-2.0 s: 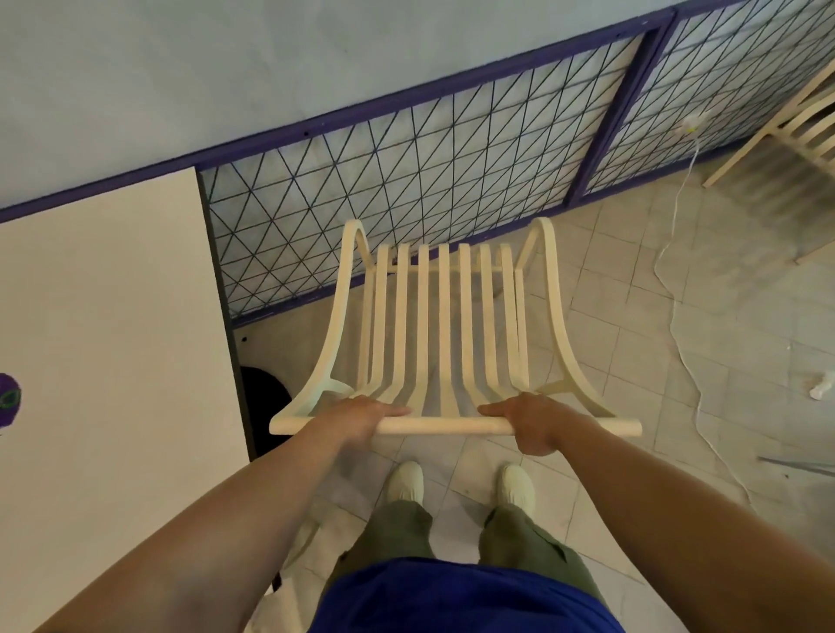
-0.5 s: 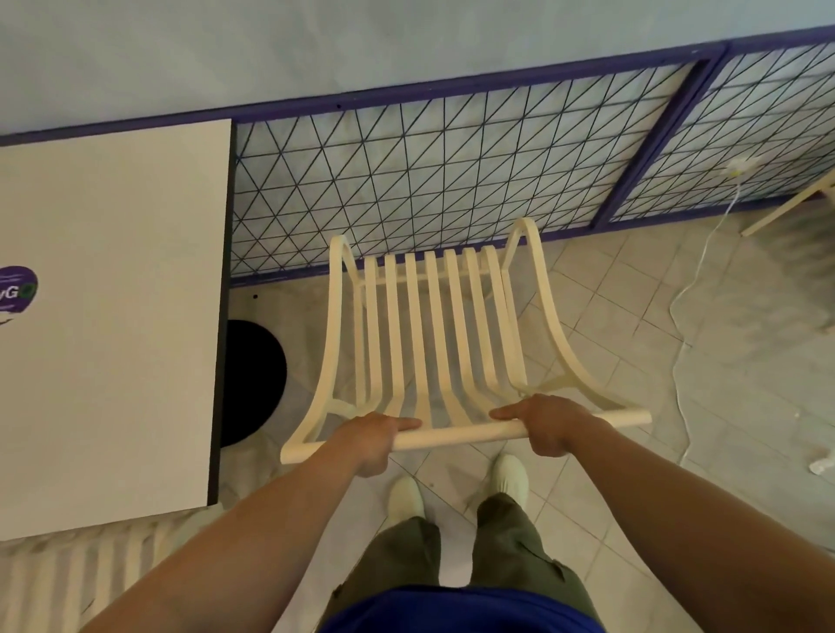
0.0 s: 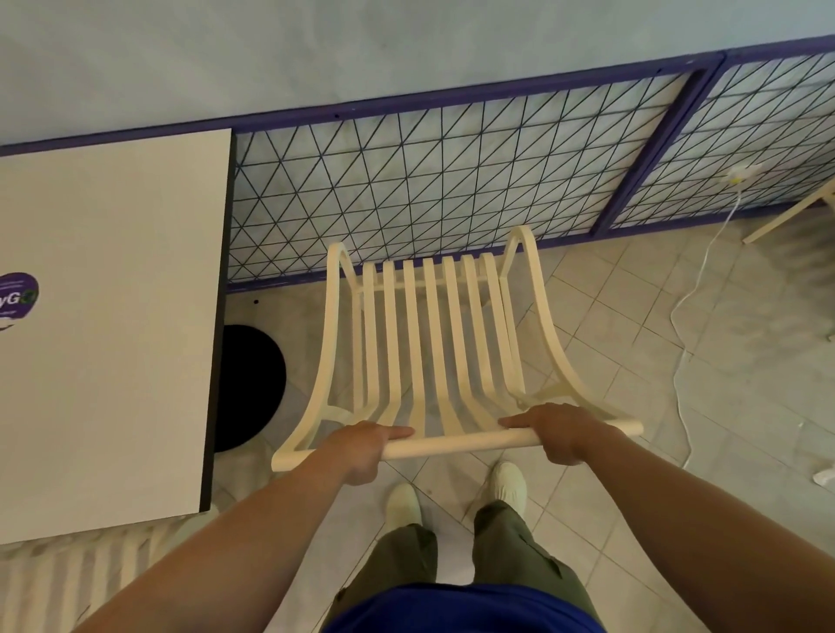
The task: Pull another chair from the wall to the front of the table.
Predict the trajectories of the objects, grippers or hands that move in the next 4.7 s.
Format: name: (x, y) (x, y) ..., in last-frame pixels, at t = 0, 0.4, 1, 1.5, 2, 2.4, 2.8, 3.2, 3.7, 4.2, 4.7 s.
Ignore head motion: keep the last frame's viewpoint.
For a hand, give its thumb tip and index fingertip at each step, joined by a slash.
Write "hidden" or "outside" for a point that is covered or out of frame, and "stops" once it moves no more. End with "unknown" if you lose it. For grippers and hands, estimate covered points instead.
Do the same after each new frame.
cream slatted armchair: (437, 360) (443, 360) (465, 356) (461, 356) (452, 360) (463, 356) (476, 345) (488, 333) (496, 329) (485, 329) (486, 329)
left hand: (369, 462)/(412, 423) (379, 463)/(421, 423) (434, 472)/(460, 423) (454, 479)/(471, 426) (453, 480)/(470, 427) (454, 482)/(469, 426) (470, 475)/(479, 420) (510, 460)/(506, 403) (551, 439)/(533, 384) (556, 438)/(533, 383) (559, 437)/(534, 383)
right hand: (547, 446)/(499, 414) (555, 436)/(504, 408) (588, 390)/(531, 383) (594, 387)/(536, 380) (592, 379)/(538, 375) (592, 383)/(533, 376) (603, 365)/(542, 367) (619, 334)/(560, 345) (615, 289)/(564, 316) stops

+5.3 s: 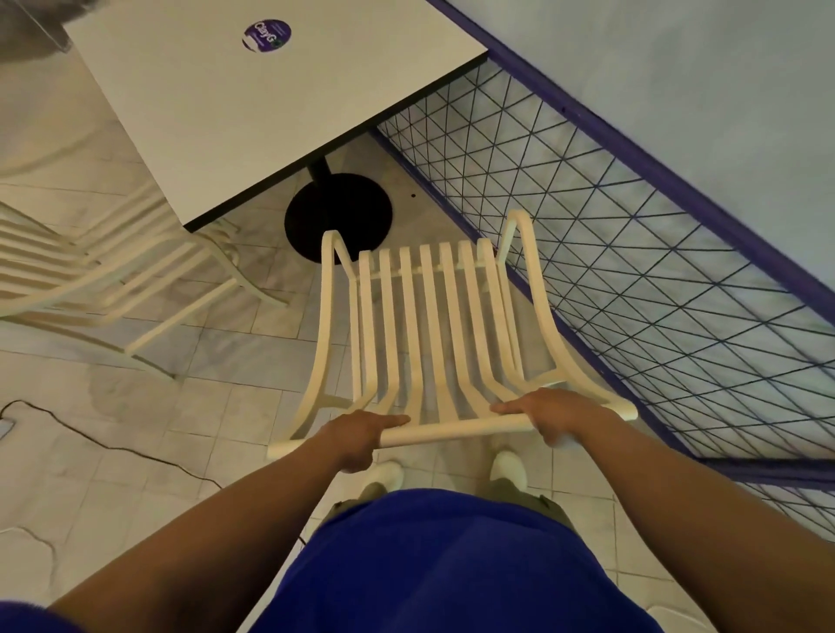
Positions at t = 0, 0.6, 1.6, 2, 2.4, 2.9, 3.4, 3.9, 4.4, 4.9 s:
cream slatted armchair: (434, 345) (462, 335) (459, 336) (479, 324) (503, 302) (511, 280) (505, 285) (513, 276) stops
left hand: (368, 453)/(407, 411) (420, 451)/(448, 406) (438, 452)/(460, 404) (459, 443)/(474, 392) (504, 418)/(509, 370) (523, 391)/(524, 345) (525, 392)/(525, 344) (525, 394)/(524, 344) (523, 397)/(519, 344) (525, 395)/(526, 342)
right hand: (547, 431)/(491, 402) (594, 396)/(529, 380) (602, 388)/(540, 373) (609, 367)/(551, 358) (638, 323)/(578, 324) (646, 286)/(586, 294) (642, 289)/(583, 292) (644, 284)/(587, 291) (641, 291)/(584, 290) (650, 283)/(588, 291)

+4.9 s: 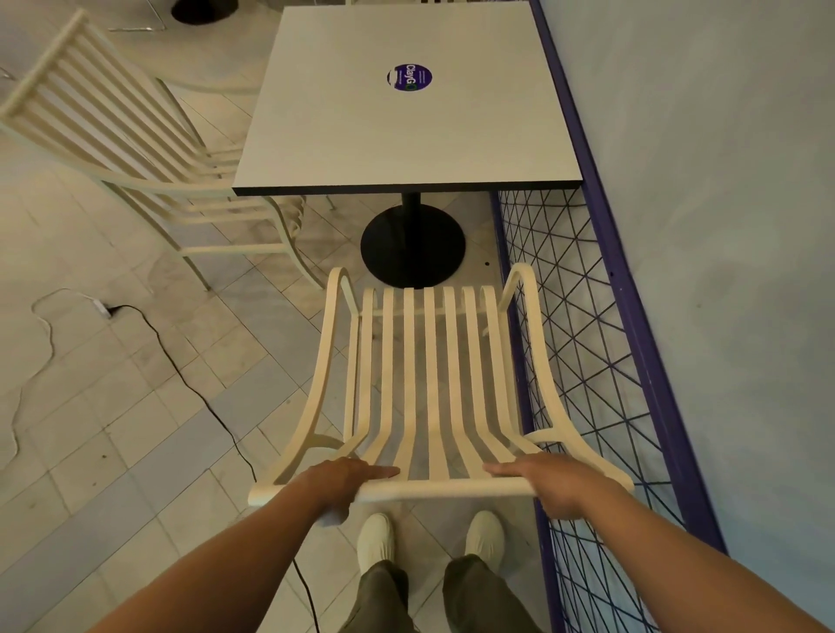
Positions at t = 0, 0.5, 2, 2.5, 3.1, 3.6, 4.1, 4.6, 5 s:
cream slatted armchair: (432, 395) (443, 396) (447, 316) (454, 316) (455, 306) (457, 307) (457, 313) (456, 302) (456, 302)
left hand: (350, 511)/(395, 463) (371, 511)/(412, 463) (380, 376)/(421, 348) (394, 371)/(432, 346) (401, 361)/(432, 333) (407, 361)/(437, 335) (406, 372)/(436, 345) (404, 355)/(436, 330) (406, 354)/(436, 329)
right hand: (546, 498)/(482, 460) (564, 498)/(498, 460) (554, 364)/(500, 344) (567, 364)/(511, 342) (551, 349)/(513, 326) (556, 349)/(510, 328) (560, 361)/(511, 338) (557, 341)/(509, 323) (558, 339)/(510, 322)

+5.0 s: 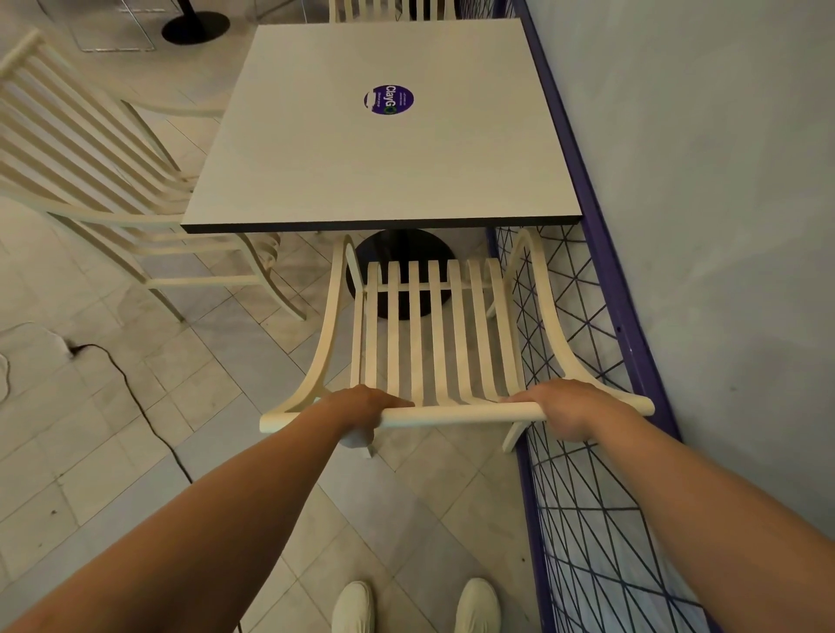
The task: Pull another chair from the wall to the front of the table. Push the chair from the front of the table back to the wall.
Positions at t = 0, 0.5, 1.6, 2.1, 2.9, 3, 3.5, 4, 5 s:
cream slatted armchair: (438, 352) (439, 355) (439, 355) (440, 355) (287, 315) stops
left hand: (368, 436)/(408, 401) (367, 437)/(409, 402) (367, 440)/(409, 405) (401, 446)/(416, 392) (315, 437)/(323, 384) (278, 426)/(285, 374) (118, 360)/(123, 313) (75, 271)/(79, 246) outside
right hand: (556, 418)/(497, 393) (559, 425)/(498, 399) (557, 428)/(500, 401) (525, 439)/(504, 390) (393, 424)/(397, 377) (352, 413)/(361, 365) (178, 340)/(208, 291) (126, 266)/(148, 236) outside/(33, 146)

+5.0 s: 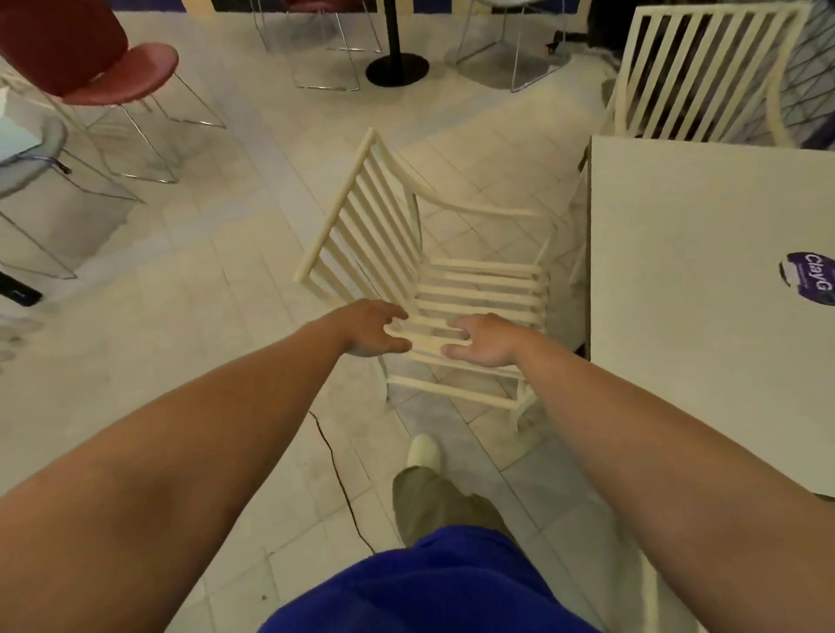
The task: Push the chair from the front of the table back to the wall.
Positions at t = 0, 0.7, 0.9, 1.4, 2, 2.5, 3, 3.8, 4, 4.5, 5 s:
cream slatted armchair: (437, 290) (437, 290) (437, 290) (437, 290) (435, 291) (437, 293) (444, 295) (472, 297) (477, 299) (478, 299) (493, 302)
left hand: (414, 342)/(407, 312) (405, 214)/(414, 202) (407, 217)/(424, 210) (342, 199)/(361, 202) (343, 181)/(365, 198) (348, 176)/(364, 197) (371, 172)/(379, 199) (400, 170)/(402, 197) (404, 172)/(413, 199) (411, 176)/(421, 203) (425, 177)/(433, 204)
right hand: (439, 350)/(448, 324) (408, 233)/(428, 231) (409, 232)/(435, 238) (327, 221)/(363, 243) (323, 216)/(358, 242) (323, 242)/(351, 233) (333, 250)/(362, 234) (366, 252)/(394, 236) (372, 251)/(398, 236) (379, 255)/(406, 238) (393, 259)/(422, 243)

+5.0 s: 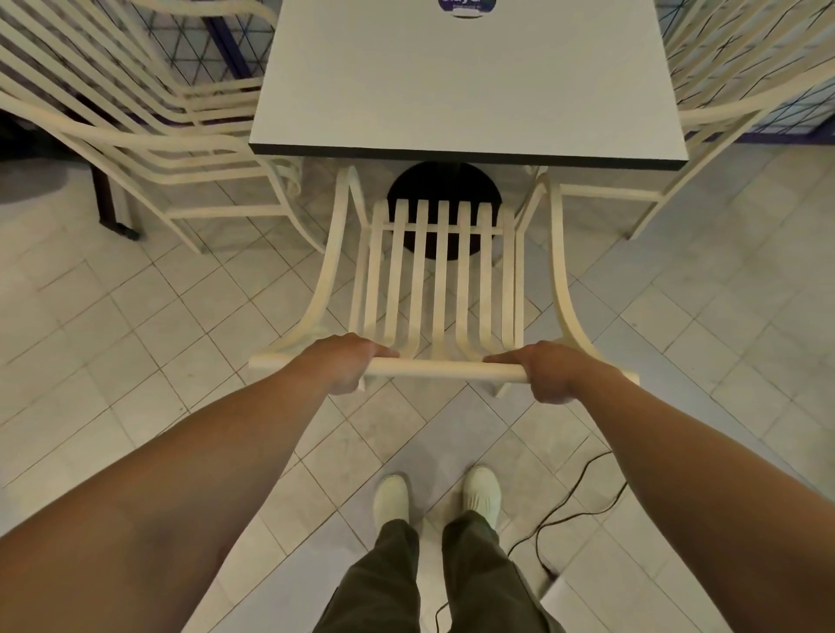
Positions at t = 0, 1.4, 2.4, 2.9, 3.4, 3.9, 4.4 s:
cream slatted armchair: (441, 300) (445, 275) (444, 275) (448, 280) (449, 288) (451, 275) (449, 275)
left hand: (352, 368)/(400, 350) (335, 330)/(399, 317) (336, 333)/(397, 319) (345, 342)/(406, 325) (342, 354)/(404, 335) (345, 331)/(406, 317) (378, 353)/(393, 305)
right hand: (534, 386)/(485, 353) (544, 353)/(494, 324) (548, 353)/(501, 326) (555, 361)/(507, 333) (552, 373)/(504, 342) (554, 354)/(510, 326) (530, 352)/(510, 314)

